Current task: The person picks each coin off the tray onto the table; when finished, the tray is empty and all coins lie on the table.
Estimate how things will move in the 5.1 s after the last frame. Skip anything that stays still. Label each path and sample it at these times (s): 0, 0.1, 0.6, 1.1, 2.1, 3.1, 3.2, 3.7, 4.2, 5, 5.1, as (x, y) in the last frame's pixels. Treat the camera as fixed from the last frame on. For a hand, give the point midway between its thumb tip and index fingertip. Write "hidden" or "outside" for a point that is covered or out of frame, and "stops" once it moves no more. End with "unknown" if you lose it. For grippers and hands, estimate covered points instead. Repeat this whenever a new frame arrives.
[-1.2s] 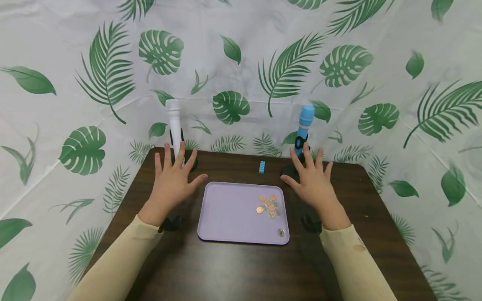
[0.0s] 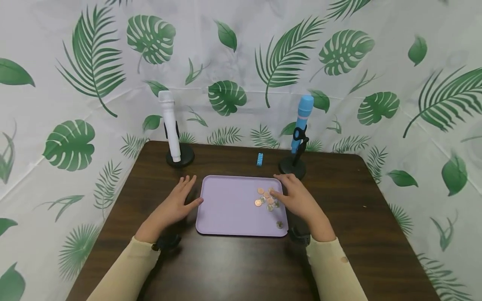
silver coin: (277, 204) (277, 204) (277, 204) (276, 204) (275, 210) (298, 192) (301, 191) (300, 197) (300, 196) (298, 189) (298, 189)
right hand: (275, 184) (275, 189) (279, 202) (278, 204) (278, 210) (300, 192) stops

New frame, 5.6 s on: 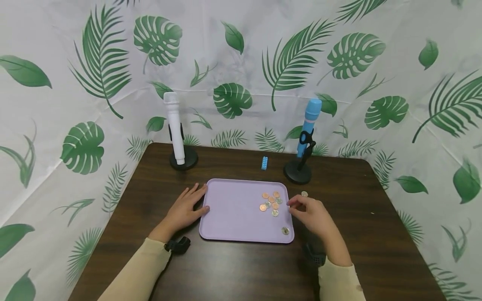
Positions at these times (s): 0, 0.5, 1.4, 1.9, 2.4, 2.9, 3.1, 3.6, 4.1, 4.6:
silver coin: (285, 231) (286, 231) (284, 217) (314, 191) (320, 198) (314, 198) stops
right hand: (291, 208) (287, 230) (288, 217) (317, 191) (322, 197) (318, 200) (316, 200) (316, 199) (317, 195) (290, 202)

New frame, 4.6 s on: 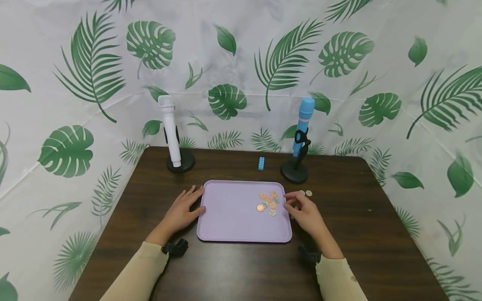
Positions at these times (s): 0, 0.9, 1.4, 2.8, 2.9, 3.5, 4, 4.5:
silver coin: (272, 212) (273, 217) (274, 218) (318, 191) (324, 192) (320, 199) (317, 196) (317, 194)
right hand: (287, 202) (273, 219) (274, 221) (322, 192) (326, 192) (325, 198) (320, 199) (319, 199)

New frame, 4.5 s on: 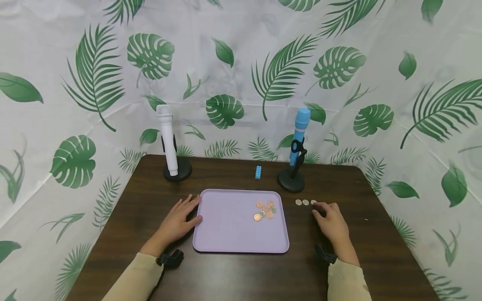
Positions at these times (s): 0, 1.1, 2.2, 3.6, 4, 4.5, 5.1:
copper coin: (270, 215) (270, 215) (267, 220) (271, 223) (290, 208) (331, 200) (327, 203)
right hand: (315, 207) (297, 202) (270, 224) (274, 222) (292, 209) (331, 200) (330, 204)

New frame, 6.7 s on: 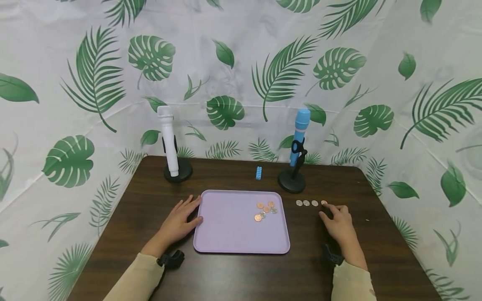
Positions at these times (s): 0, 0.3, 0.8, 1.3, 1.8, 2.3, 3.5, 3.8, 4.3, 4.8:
silver coin: (274, 211) (274, 211) (274, 211) (274, 210) (272, 212) (293, 200) (334, 204) stops
right hand: (325, 208) (326, 208) (292, 207) (278, 211) (276, 214) (296, 199) (338, 206) (338, 207) stops

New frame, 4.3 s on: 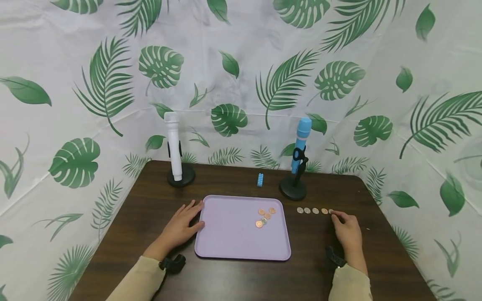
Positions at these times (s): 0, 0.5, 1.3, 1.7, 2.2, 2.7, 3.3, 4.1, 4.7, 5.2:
copper coin: (272, 211) (272, 211) (272, 211) (272, 211) (273, 213) (279, 212) (305, 218) (302, 221) stops
right hand: (335, 214) (335, 214) (299, 204) (276, 211) (276, 215) (282, 212) (308, 218) (305, 222) (305, 220) (305, 218)

